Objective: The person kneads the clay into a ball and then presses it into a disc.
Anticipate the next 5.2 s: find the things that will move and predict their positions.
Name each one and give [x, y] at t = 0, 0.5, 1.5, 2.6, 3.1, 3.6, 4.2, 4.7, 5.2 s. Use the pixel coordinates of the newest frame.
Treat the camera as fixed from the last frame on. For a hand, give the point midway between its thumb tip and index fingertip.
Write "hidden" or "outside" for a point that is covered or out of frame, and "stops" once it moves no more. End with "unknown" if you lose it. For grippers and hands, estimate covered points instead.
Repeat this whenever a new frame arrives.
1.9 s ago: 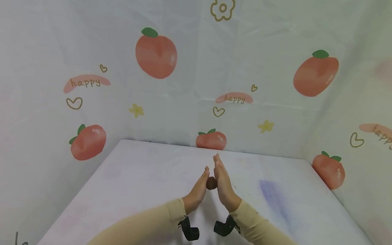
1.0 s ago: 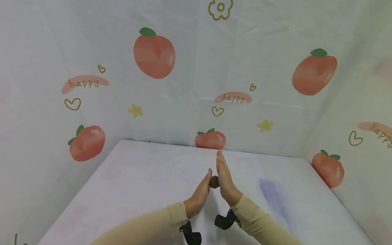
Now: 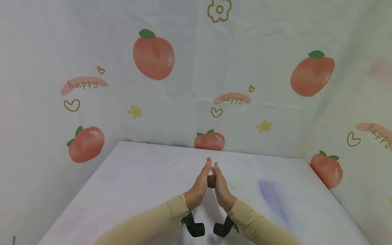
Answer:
brown clay ball: [211, 182] [211, 183] [215, 186] [218, 182] [209, 189] [210, 186] [212, 186] [203, 184] [215, 179]
left hand: [207, 161] [206, 167] [210, 169] [211, 161] [204, 166] [205, 164] [208, 174] [199, 157] [208, 167]
right hand: [211, 165] [212, 157] [215, 157] [220, 158] [211, 168] [211, 167] [215, 160] [204, 176] [215, 157]

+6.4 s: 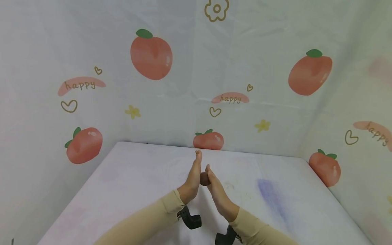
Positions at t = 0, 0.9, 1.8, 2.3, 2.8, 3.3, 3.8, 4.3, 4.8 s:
brown clay ball: [205, 179] [203, 180] [204, 180] [209, 183] [202, 184] [210, 185] [203, 187] [213, 190] [204, 194]
left hand: [198, 154] [200, 150] [198, 155] [202, 168] [195, 152] [203, 170] [197, 155] [206, 174] [199, 163]
right hand: [203, 170] [205, 169] [205, 166] [209, 157] [203, 171] [211, 158] [204, 174] [213, 160] [202, 179]

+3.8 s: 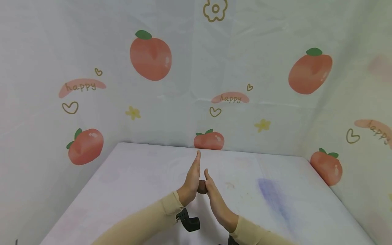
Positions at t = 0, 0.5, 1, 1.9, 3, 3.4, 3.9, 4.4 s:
brown clay ball: [203, 187] [213, 190] [204, 194] [202, 188] [199, 187] [211, 185] [199, 186] [211, 184]
left hand: [197, 155] [207, 174] [199, 164] [197, 158] [192, 158] [203, 171] [193, 156] [204, 169]
right hand: [204, 174] [213, 159] [203, 180] [203, 175] [201, 175] [211, 157] [201, 174] [211, 158]

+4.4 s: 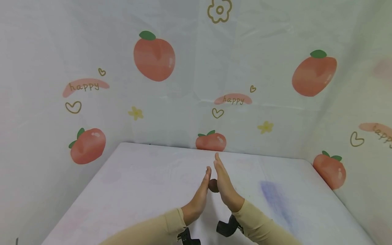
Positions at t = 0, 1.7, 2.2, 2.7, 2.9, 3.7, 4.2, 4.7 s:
brown clay ball: [214, 186] [205, 190] [211, 187] [208, 190] [214, 186] [206, 189] [212, 187] [207, 187]
left hand: [207, 170] [198, 166] [205, 166] [201, 168] [207, 172] [199, 168] [207, 168] [200, 164]
right hand: [213, 159] [202, 170] [213, 166] [206, 165] [215, 158] [206, 168] [213, 165] [208, 167]

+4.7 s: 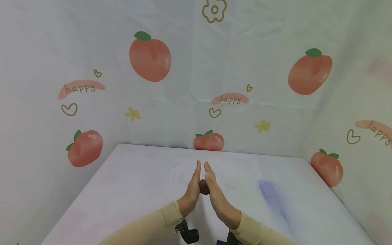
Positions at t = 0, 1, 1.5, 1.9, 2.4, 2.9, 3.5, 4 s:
brown clay ball: [205, 187] [206, 192] [208, 189] [203, 192] [210, 189] [202, 194] [207, 190] [210, 194]
left hand: [197, 164] [199, 170] [201, 163] [196, 162] [203, 169] [195, 162] [200, 164] [202, 174]

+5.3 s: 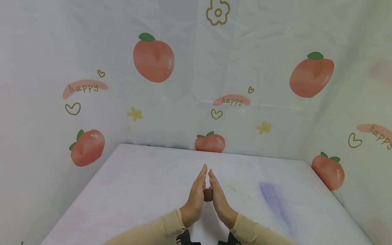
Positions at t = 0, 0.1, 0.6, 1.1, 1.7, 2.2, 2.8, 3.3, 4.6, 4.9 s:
left hand: [204, 170] [201, 167] [210, 181] [200, 165] [208, 177] [199, 167] [203, 170] [201, 176] [209, 180] [202, 170]
right hand: [209, 175] [204, 180] [215, 164] [205, 180] [212, 165] [203, 179] [209, 173] [204, 176] [212, 164] [208, 173]

